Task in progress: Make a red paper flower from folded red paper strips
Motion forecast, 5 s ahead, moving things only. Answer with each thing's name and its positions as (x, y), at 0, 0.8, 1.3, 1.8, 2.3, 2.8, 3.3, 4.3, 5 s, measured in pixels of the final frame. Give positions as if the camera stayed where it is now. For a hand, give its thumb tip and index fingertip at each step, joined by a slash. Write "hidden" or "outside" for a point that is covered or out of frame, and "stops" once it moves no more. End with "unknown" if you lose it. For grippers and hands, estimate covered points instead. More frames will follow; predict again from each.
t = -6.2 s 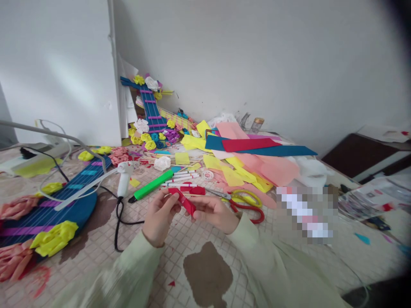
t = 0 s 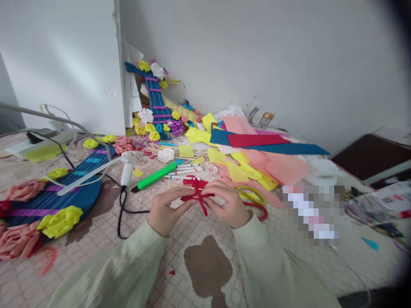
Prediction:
right hand: (205, 200)/(200, 194) (203, 204)/(201, 193) (204, 204)/(200, 192) (207, 201)/(201, 191) (206, 197)/(205, 194) (209, 201)/(205, 200) (209, 211)/(202, 198) (205, 201)/(202, 193) (205, 206)/(204, 201)

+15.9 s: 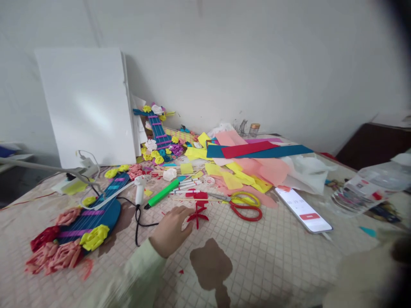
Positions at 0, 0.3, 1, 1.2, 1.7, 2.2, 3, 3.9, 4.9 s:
red paper flower: (197, 216) (198, 213) (195, 206) (196, 206) (196, 209) stops
left hand: (192, 223)/(198, 215) (191, 217)/(196, 213) (190, 210)/(193, 207) (189, 211)/(194, 208) (192, 213)/(195, 212) (192, 212)/(195, 213) (193, 214)/(197, 213) (189, 210)/(192, 209) (190, 211)/(192, 209)

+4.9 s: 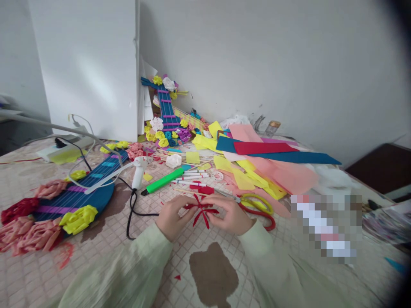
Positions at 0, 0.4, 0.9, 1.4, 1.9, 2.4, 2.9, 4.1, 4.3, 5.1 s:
red paper flower: (202, 208) (203, 206) (203, 208) (203, 213) (203, 212) (201, 205) (202, 211) (201, 215) stops
left hand: (195, 208)/(198, 205) (199, 213)/(201, 205) (197, 214)/(202, 205) (201, 215)/(201, 214) (201, 214)/(201, 212) (199, 212)/(201, 200) (202, 212)/(200, 209) (204, 215)/(202, 210) (203, 215)/(201, 209) (204, 218)/(202, 220)
right hand: (209, 214)/(200, 204) (206, 209)/(203, 206) (206, 209)/(203, 207) (205, 212)/(203, 212) (205, 212)/(203, 211) (207, 204)/(203, 201) (214, 195)/(206, 194) (204, 214)/(202, 208) (205, 210)/(206, 208) (220, 194)/(219, 197)

